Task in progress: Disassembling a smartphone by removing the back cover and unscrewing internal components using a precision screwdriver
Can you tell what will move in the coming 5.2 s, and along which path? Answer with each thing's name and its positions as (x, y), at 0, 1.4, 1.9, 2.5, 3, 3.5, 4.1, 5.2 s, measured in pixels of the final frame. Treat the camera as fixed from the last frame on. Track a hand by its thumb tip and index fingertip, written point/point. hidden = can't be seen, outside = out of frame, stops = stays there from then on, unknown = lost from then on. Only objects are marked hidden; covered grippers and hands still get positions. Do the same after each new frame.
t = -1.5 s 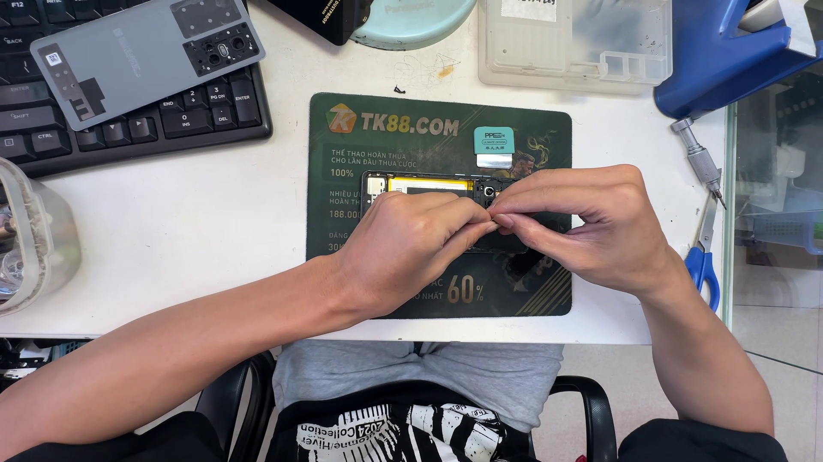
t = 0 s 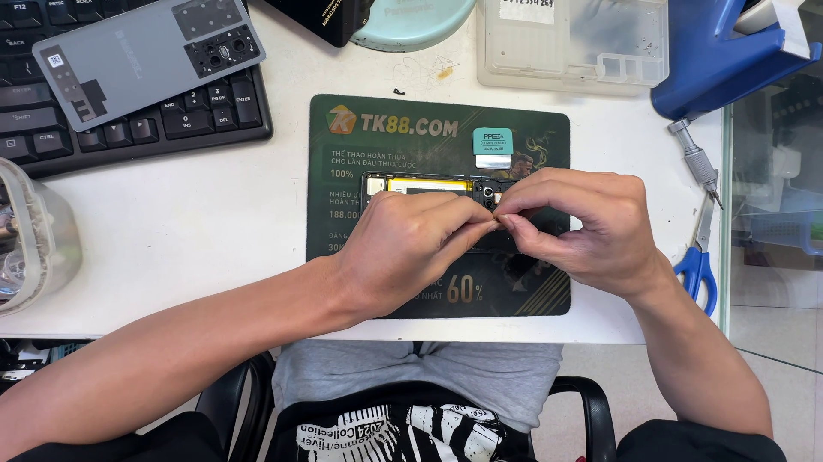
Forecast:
left hand: (491, 228)/(485, 222) (495, 232)/(496, 223) (497, 235)/(495, 229) (501, 238)/(501, 231) (500, 239)/(500, 229) (497, 236)/(495, 231) stops
right hand: (501, 211)/(505, 215) (510, 213)/(508, 218) (509, 215)/(509, 224) (515, 214)/(516, 222) (515, 223)/(512, 223) (516, 222)/(509, 224) (510, 225)/(509, 228) (508, 225)/(510, 231)

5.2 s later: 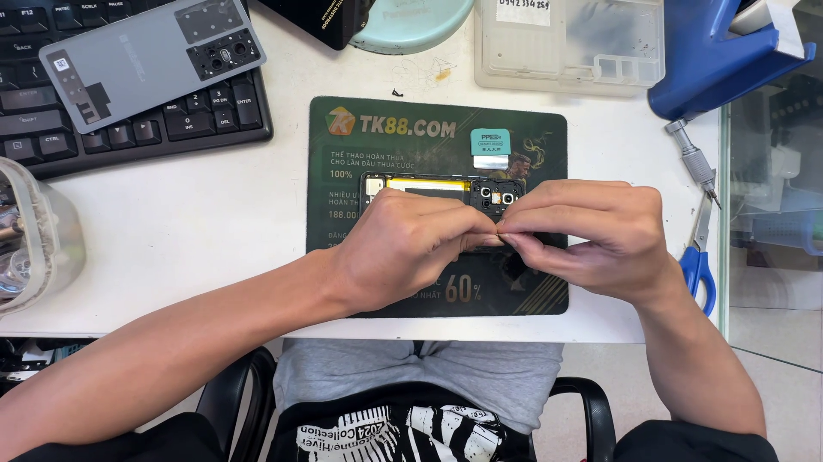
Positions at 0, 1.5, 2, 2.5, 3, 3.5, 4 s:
tiny thin adhesive strip: (499, 232) (512, 209) (510, 196) (527, 171) (521, 158) stops
left hand: (489, 239)/(489, 235) (495, 214)/(513, 222) (483, 181)/(487, 204) (459, 157)/(470, 171) (466, 198)/(457, 176) (463, 173)/(449, 173) (464, 174)/(458, 164)
right hand: (504, 224)/(506, 229) (519, 209)/(522, 206) (521, 189)/(525, 192) (543, 164)/(540, 167) stops

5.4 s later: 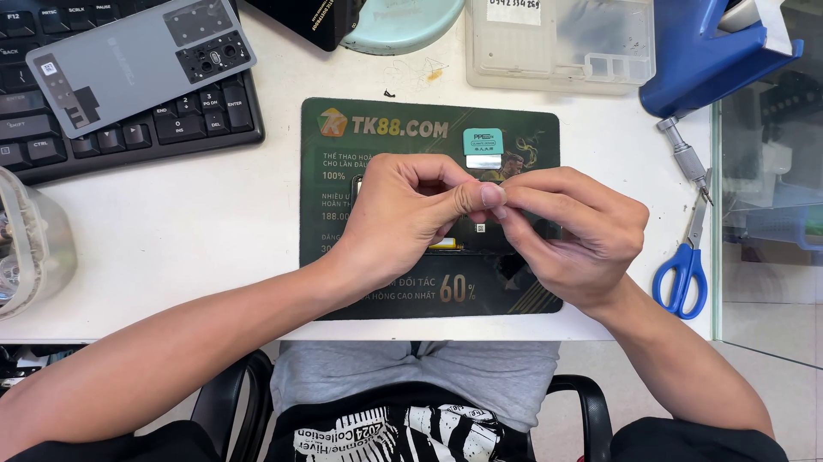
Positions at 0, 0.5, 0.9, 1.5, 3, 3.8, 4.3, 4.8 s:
tiny thin adhesive strip: (502, 190) (502, 192) (532, 207) (516, 213) (504, 213) (512, 206) stops
left hand: (500, 187)/(483, 212) (492, 180)/(496, 204) (500, 212)/(513, 201) (505, 215)/(514, 209) (495, 215)/(503, 212) (499, 209)/(509, 202) (495, 207)/(507, 196) (495, 205)/(505, 197)
right hand: (500, 195)/(503, 196) (506, 191)/(510, 194) (533, 207)/(532, 217) (521, 217)/(511, 220) (509, 216)/(503, 226) (515, 211)/(508, 214) (516, 204)/(509, 208) (515, 205)/(505, 218)

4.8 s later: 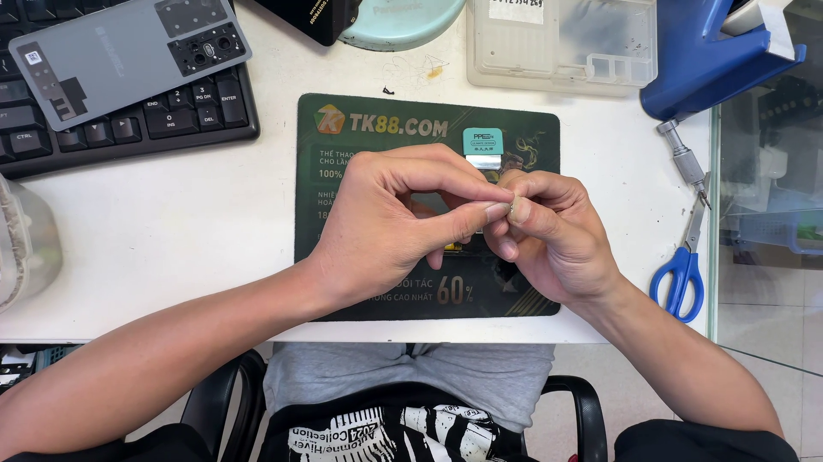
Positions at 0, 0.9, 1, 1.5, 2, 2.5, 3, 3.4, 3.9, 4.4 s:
opened smartphone with exposed battery: (433, 212) (433, 212) (433, 212) (433, 212) (433, 212) (433, 212) (433, 212) (433, 212) (433, 212) (452, 212)
tiny thin adhesive strip: (513, 204) (514, 205) (513, 199) (501, 189) (496, 191) hidden hidden hidden hidden hidden
left hand: (497, 206)/(507, 199) (498, 211)/(509, 201) (493, 210)/(509, 201) (486, 200)/(492, 200) (481, 197)/(487, 201) (464, 169)/(468, 170) (452, 167)/(455, 158) (436, 261)/(453, 164) (402, 274)/(435, 166) (390, 265)/(402, 185)
right hand: (515, 207)/(505, 220) (516, 204)/(503, 213) (515, 203)/(503, 209) (505, 194)/(498, 203) (497, 196)/(497, 201) (541, 171)/(534, 179) (657, 50)/(653, 66) (685, 54)/(667, 64) (702, 158)/(696, 159) (676, 168)/(688, 157)

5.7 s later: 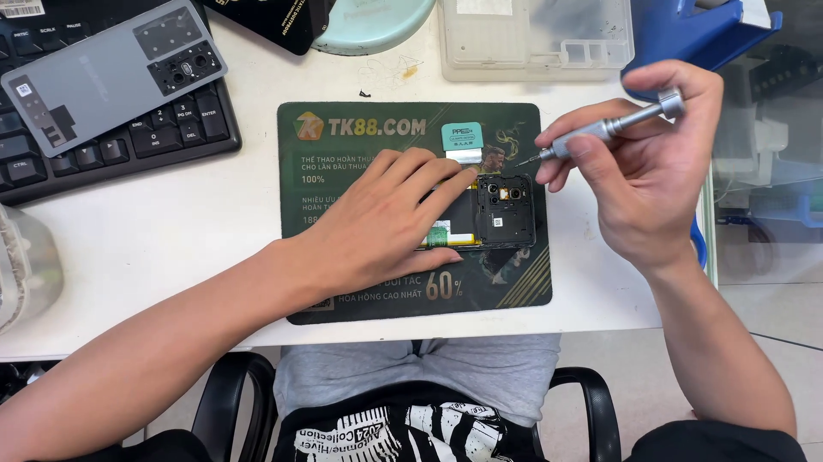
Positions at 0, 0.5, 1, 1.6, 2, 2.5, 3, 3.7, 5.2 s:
silver precision screwdriver: (599, 132) (593, 124) (602, 139) (573, 167) (550, 169) stops
flat black plastic strip: (507, 257) (507, 257) (507, 257) (507, 257) (507, 257) (532, 241) (564, 237) (583, 233) (583, 233)
left hand: (455, 259)/(470, 175) (449, 269)/(453, 183) (456, 249)/(457, 181) (423, 255)/(433, 167) (414, 258)/(429, 172) (385, 263)/(418, 160) (411, 250)/(396, 234) (417, 235)/(397, 240) (407, 248)/(410, 230)
right hand: (582, 131)/(635, 98) (573, 131)/(625, 85) (585, 131)/(620, 78) (566, 163)/(572, 121) (550, 207)/(543, 212) (520, 283)/(504, 265) (526, 250)/(517, 245) (451, 234)/(449, 237) (474, 224)/(481, 225)

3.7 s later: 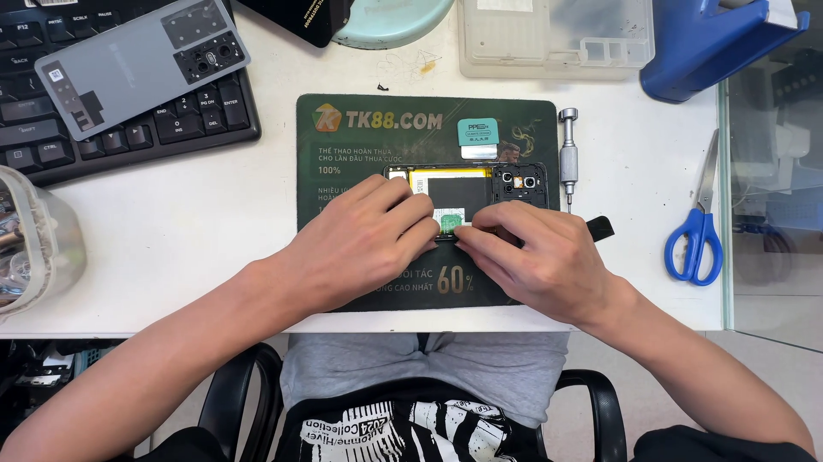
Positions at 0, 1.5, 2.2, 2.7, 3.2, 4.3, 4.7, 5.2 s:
left hand: (433, 229)/(413, 232) (423, 241)/(427, 222) (437, 219)/(413, 232) (428, 246)/(418, 245) (420, 243)/(412, 234) (418, 219)/(417, 218) (428, 215)/(413, 209) (421, 226)/(425, 218)
right hand: (467, 228)/(466, 232) (491, 219)/(498, 220) (472, 215)/(473, 218) (480, 212)/(472, 222) (482, 212)/(473, 219) (484, 210)/(472, 216) (485, 209)/(474, 218) (491, 208)/(483, 212)

